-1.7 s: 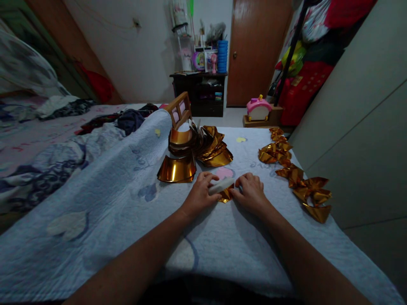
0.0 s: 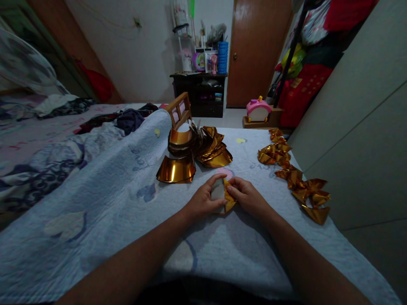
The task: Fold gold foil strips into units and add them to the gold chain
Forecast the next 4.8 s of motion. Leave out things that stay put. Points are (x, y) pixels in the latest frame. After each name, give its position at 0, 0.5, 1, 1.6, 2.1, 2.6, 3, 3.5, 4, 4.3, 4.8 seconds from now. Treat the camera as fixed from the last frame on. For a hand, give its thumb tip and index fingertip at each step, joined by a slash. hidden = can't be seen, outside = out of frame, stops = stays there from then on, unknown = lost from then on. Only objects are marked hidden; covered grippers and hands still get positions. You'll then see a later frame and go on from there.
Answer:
gold foil strip with white backing: (224, 195) (219, 188) (224, 194) (226, 193) (223, 187) (224, 187) (223, 190) (221, 194) stops
left hand: (229, 203)/(227, 176) (226, 193)/(218, 169) (221, 185)/(215, 185) (220, 193)/(224, 189) (218, 185)/(220, 183) (219, 182)/(221, 184) (218, 185)/(224, 185) (218, 191)/(222, 193) (219, 189)/(222, 194) (217, 190)/(222, 190) (218, 194)/(222, 192)
right hand: (225, 188)/(226, 189) (223, 197)/(223, 193) (228, 189)/(231, 183) (237, 186)/(233, 185) (239, 192)/(225, 178) (234, 194)/(224, 179) (234, 192)/(227, 184) (230, 199)/(224, 193) (230, 194)/(220, 191) (228, 196)/(219, 193) (227, 193)/(226, 195)

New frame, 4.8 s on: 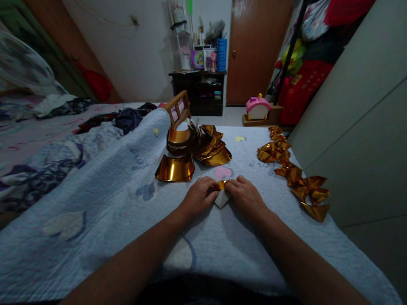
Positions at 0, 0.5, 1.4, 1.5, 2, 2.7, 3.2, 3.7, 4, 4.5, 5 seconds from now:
gold foil strip with white backing: (221, 193) (220, 193) (222, 193) (223, 192) (221, 189) (220, 190) (218, 186) stops
left hand: (218, 192)/(221, 191) (215, 187)/(213, 186) (219, 190)/(217, 185) (219, 188)/(216, 183) (217, 181)/(219, 185) (215, 190)/(217, 192) (214, 191)/(219, 195) (215, 194)/(220, 195) (215, 192)/(219, 195) (216, 197)/(218, 196) (214, 196)/(218, 195)
right hand: (227, 191)/(225, 194) (228, 193)/(222, 193) (229, 191)/(222, 189) (229, 190)/(222, 188) (229, 187)/(220, 184) (223, 194)/(217, 192) (217, 201)/(216, 196) (220, 193)/(217, 194) stops

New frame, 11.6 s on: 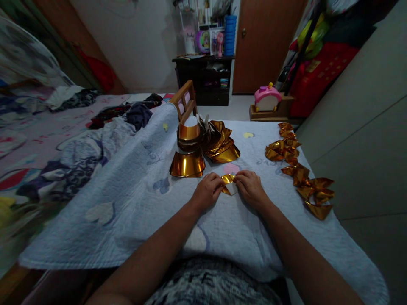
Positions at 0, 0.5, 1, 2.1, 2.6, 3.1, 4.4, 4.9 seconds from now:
gold foil strip with white backing: (228, 181) (227, 187) (226, 187) (225, 189) (225, 188) (225, 184) stops
left hand: (222, 187)/(225, 186) (217, 183)/(223, 183) (219, 181)/(224, 179) (223, 186)/(228, 181) (219, 194)/(229, 182) (222, 197)/(226, 197) (226, 197)/(228, 195) (219, 199)/(229, 193)
right hand: (237, 181)/(232, 181) (237, 187)/(232, 187) (237, 190)/(231, 189) (231, 188)/(225, 180) (231, 187)/(225, 180) (232, 187)/(228, 179) (235, 200)/(224, 186) (230, 194)/(224, 188)

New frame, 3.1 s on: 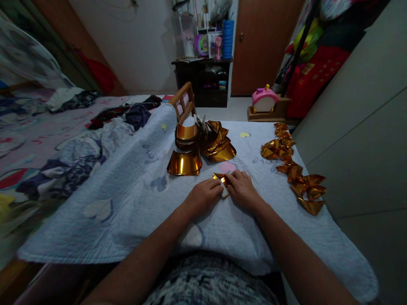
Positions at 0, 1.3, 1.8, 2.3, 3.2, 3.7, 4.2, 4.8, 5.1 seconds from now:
right hand: (228, 185)/(224, 177) (231, 197)/(220, 184) (226, 192)/(221, 186) (236, 188)/(227, 180) (226, 190)/(226, 190) (226, 190)/(226, 188) (231, 186)/(228, 187) (225, 189)/(226, 188) (225, 188)/(226, 187)

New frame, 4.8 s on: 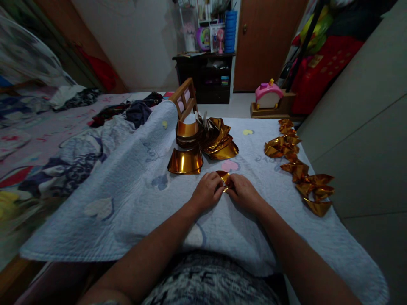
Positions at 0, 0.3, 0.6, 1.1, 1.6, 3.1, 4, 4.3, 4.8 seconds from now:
left hand: (223, 187)/(223, 188) (223, 187)/(224, 187) (223, 187)/(224, 188) (221, 187)/(224, 189) (220, 188)/(225, 189) (214, 181)/(219, 178) (216, 182)/(219, 182) (219, 184)/(222, 184) (220, 190)/(224, 187)
right hand: (227, 188)/(228, 187) (227, 187)/(228, 187) (225, 187)/(226, 186) (230, 189)/(220, 174) (227, 188)/(223, 175) (235, 186)/(231, 186) (231, 185)/(230, 187) (233, 184)/(232, 187) (235, 182)/(234, 183)

